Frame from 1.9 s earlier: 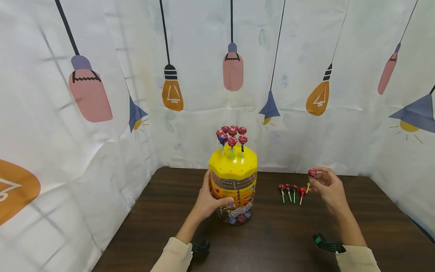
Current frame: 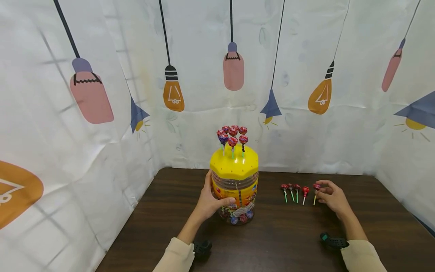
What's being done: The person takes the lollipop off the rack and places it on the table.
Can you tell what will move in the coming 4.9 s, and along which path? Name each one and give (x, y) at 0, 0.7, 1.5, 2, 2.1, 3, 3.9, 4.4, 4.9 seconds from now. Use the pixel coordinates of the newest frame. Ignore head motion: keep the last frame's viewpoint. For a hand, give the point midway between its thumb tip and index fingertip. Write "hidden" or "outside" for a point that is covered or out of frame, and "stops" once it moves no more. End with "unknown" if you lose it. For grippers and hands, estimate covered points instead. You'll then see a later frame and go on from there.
red lollipop with green stick: (243, 143) (243, 143) (243, 143) (243, 143) (243, 143) (243, 143) (243, 142) (244, 143) (256, 138)
right hand: (312, 189) (310, 191) (307, 193) (307, 194) (307, 193) (291, 167) (240, 145) (236, 141) (249, 138)

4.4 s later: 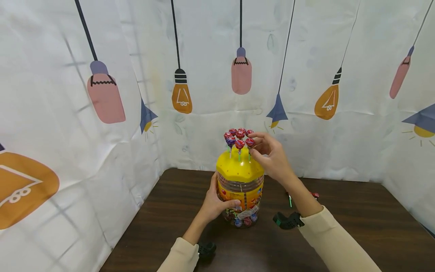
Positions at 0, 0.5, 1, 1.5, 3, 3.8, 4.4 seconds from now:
red lollipop with green stick: (250, 146) (263, 141) (284, 158) (295, 177) (293, 205) (293, 207) (291, 208)
right hand: (243, 143) (256, 140) (278, 158) (289, 176) (287, 204) (286, 207) (284, 209)

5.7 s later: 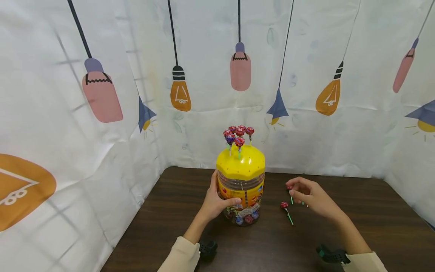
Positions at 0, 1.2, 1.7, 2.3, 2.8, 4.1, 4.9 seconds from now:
red lollipop with yellow stick: (250, 134) (250, 133) (258, 126) (275, 143) (290, 165) (295, 199) (293, 206)
right hand: (283, 191) (244, 132) (251, 124) (269, 142) (284, 164) (289, 199) (287, 206)

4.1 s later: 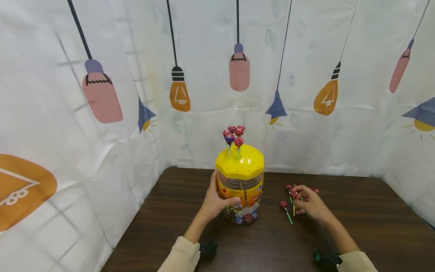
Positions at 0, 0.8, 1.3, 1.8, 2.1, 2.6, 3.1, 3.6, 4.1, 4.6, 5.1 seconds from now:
red lollipop with yellow stick: (294, 198) (292, 205) (291, 206) stops
red lollipop with yellow stick: (241, 128) (241, 128) (241, 128) (241, 128) (241, 128) (241, 128) (241, 128) (241, 129) (244, 126) (258, 133) (278, 153)
right hand: (288, 198) (286, 205) (285, 208) (285, 209) (289, 206) (279, 181) (250, 143) (235, 132) (238, 126) (251, 131) (272, 151)

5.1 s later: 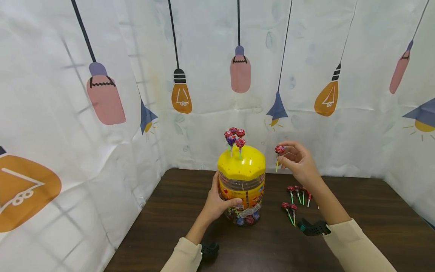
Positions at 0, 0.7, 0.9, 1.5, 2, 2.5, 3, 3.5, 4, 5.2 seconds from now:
red lollipop with yellow stick: (279, 153) (306, 183) (308, 188) (307, 198) (303, 205) (303, 205) (302, 206) (301, 209) stops
right hand: (273, 152) (300, 183) (302, 188) (302, 198) (298, 206) (298, 205) (296, 207) (296, 210) (299, 201) (235, 145)

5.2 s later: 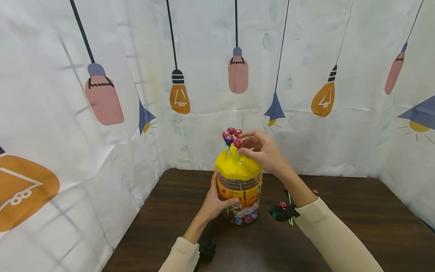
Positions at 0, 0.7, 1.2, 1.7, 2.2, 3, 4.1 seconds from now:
red lollipop with green stick: (238, 146) (242, 140) (257, 143) (277, 154) (297, 170) (308, 196) (307, 208)
right hand: (232, 145) (234, 138) (250, 141) (271, 153) (292, 170) (302, 196) (301, 208)

